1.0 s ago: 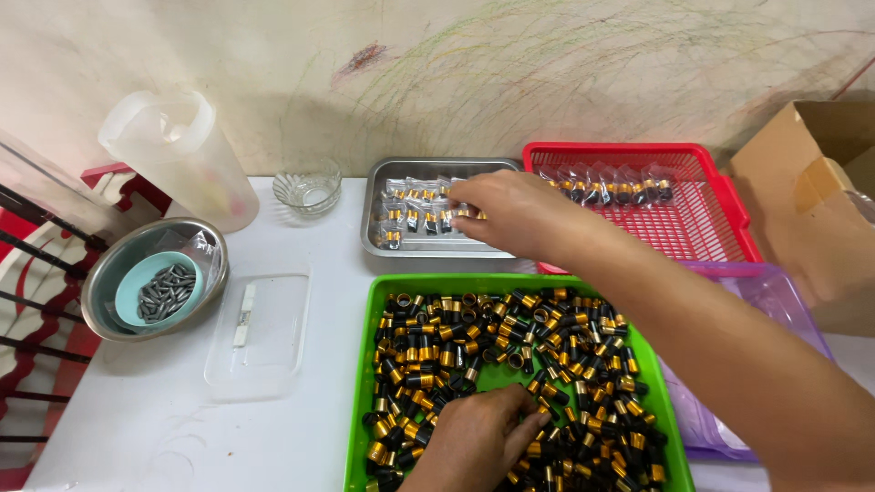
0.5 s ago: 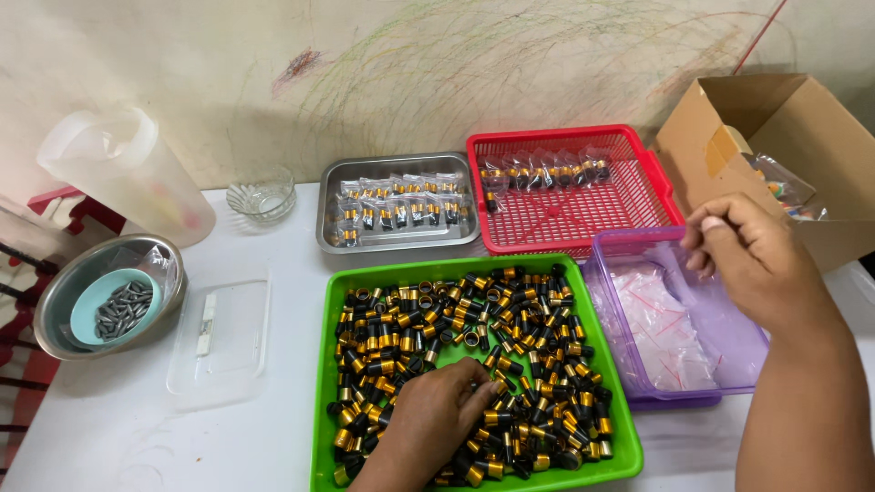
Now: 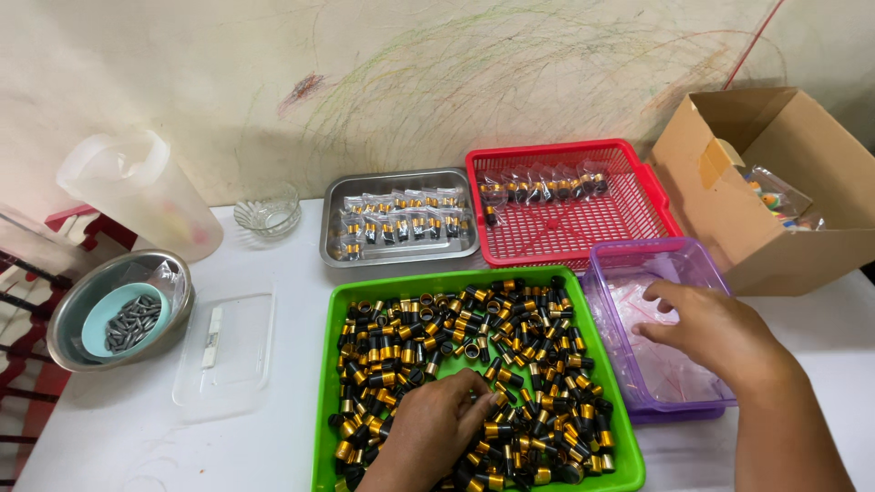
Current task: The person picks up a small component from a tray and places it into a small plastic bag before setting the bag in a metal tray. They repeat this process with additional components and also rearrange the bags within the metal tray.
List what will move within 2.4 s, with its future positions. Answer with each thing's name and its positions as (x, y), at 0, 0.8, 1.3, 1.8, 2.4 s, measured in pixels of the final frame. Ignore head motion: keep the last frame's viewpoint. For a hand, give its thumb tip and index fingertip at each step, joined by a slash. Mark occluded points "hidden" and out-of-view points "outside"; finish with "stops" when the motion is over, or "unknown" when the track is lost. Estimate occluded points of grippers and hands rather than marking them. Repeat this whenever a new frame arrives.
small clear zip bag: hidden (642, 326) (663, 278) (508, 352) (476, 401)
left hand: (495, 398)/(484, 401) (498, 399)/(488, 403) (496, 397)/(483, 401) (493, 393)/(494, 391) (463, 368)/(467, 370)
right hand: (638, 331)/(648, 301) (641, 338)/(653, 348) (676, 274)/(674, 253) (521, 337)/(513, 326) (517, 367)/(508, 369)

